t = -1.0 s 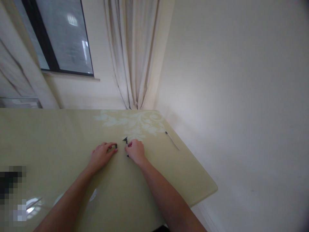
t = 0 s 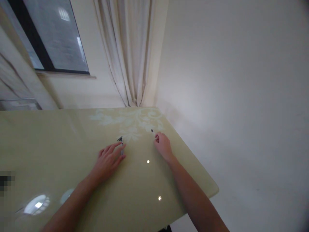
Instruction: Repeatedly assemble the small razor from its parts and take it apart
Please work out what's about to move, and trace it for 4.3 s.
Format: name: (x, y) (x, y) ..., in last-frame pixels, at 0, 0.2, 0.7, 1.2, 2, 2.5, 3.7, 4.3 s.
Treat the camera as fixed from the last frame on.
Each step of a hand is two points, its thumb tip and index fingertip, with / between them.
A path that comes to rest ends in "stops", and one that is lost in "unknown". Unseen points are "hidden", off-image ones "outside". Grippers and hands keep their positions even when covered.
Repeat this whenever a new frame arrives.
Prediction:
black and silver razor handle: (122, 146) (122, 146) (122, 146) (122, 146) (122, 146) (122, 146) (109, 147) (132, 149)
green and black razor cartridge: (109, 146) (108, 146) (106, 147) (105, 148) (98, 149) stops
green and black razor cartridge: (120, 138) (120, 138) (120, 138) (120, 138) (120, 138) (120, 138) (107, 138) (135, 136)
white toothbrush with dark bristles: (157, 138) (139, 145) (127, 145) (127, 145) (125, 146) stops
left hand: (121, 153)/(124, 145) (124, 155)/(127, 148) (113, 156)/(118, 150) (102, 151)/(105, 144) (99, 149)/(98, 147) (104, 148)/(104, 152) (114, 154)/(108, 162) (133, 162)/(130, 168)
right hand: (157, 141)/(155, 138) (142, 147)/(138, 144) (128, 147)/(126, 144) (125, 151)/(124, 147) (121, 153)/(122, 147) (132, 144)/(135, 147) (136, 154)/(141, 156) (137, 143)/(132, 151)

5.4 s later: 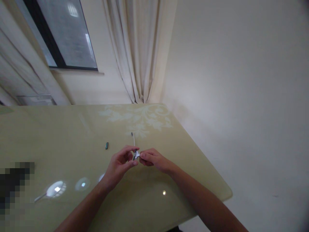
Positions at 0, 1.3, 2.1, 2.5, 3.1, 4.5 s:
black and silver razor handle: (141, 155) (170, 129) (162, 134) (159, 136) (155, 139) (151, 140)
green and black razor cartridge: (107, 146) (107, 146) (107, 146) (121, 144) (151, 139) (145, 140)
green and black razor cartridge: (135, 155) (159, 135) hidden hidden (162, 136) (162, 136)
left hand: (138, 160)/(138, 150) (161, 140)/(158, 133) unknown
right hand: (141, 154)/(147, 163) (172, 123)/(168, 131) (164, 127)/(160, 136) (160, 130)/(158, 139) (149, 138)/(146, 142) (150, 139)/(147, 142)

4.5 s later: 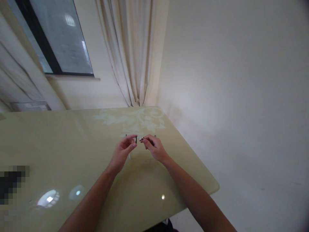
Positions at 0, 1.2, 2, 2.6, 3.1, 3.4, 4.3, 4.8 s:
green and black razor cartridge: (136, 139) (140, 143) (138, 145) (139, 144) (138, 145) (138, 146) (137, 143) (133, 142)
left hand: (137, 143)/(137, 137) (142, 147)/(139, 138) (141, 148)/(139, 141) (142, 147)/(140, 139) (142, 147)/(140, 139) (142, 147)/(141, 139) (141, 146)/(139, 139) (136, 148)/(137, 139)
right hand: (143, 140)/(141, 143) (141, 143)/(142, 146) (139, 143)/(139, 145) (142, 142)/(142, 145) (141, 142)/(142, 144) (141, 143)/(142, 145) (142, 140)/(142, 146) (140, 144)/(137, 151)

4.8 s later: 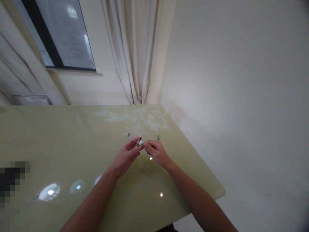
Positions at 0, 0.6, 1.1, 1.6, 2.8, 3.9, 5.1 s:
black and silver razor handle: (144, 144) (145, 144) (144, 144) (144, 144) (145, 144) (166, 135) (166, 138)
green and black razor cartridge: (139, 143) (138, 142) (139, 143) (139, 143) (138, 142) (161, 131) (161, 131)
white toothbrush with dark bristles: (130, 137) (130, 137) (130, 137) (130, 137) (130, 137) (131, 144) (168, 127)
left hand: (139, 147)/(140, 138) (139, 147)/(139, 138) (140, 148)/(140, 138) (141, 148)/(140, 139) (141, 147)/(140, 137) (132, 148)/(128, 154) (150, 144)/(151, 140)
right hand: (144, 144)/(140, 151) (145, 143)/(141, 149) (144, 144)/(140, 149) (143, 144)/(140, 150) (142, 145)/(140, 148) (163, 135)/(163, 136) (164, 127)/(163, 135)

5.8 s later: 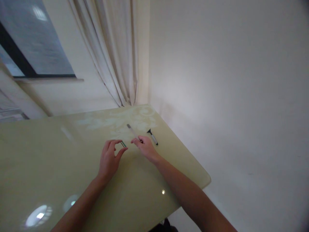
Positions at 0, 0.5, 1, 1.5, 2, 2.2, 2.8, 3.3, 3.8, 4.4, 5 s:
green and black razor cartridge: (124, 145) (125, 149) (130, 153) (124, 148) (119, 147) (118, 146) (119, 147) (119, 147) (117, 146) stops
white toothbrush with dark bristles: (136, 135) (131, 141) (134, 140) (135, 139) (132, 143) (131, 143) (132, 143) (132, 143) (131, 145) stops
left hand: (126, 147)/(122, 141) (127, 151)/(124, 146) (129, 154)/(129, 152) (125, 151)/(124, 144) (122, 149)/(119, 143) (121, 148)/(119, 142) (121, 149)/(119, 143) (121, 149)/(118, 144) (120, 149)/(117, 143) stops
right hand: (133, 139)/(133, 144) (126, 147)/(128, 151) (129, 149)/(132, 150) (134, 140)/(131, 146) (133, 144)/(135, 147) (134, 144)/(136, 148) (135, 144)/(137, 147) (135, 145)/(137, 148) (134, 146)/(136, 150) stops

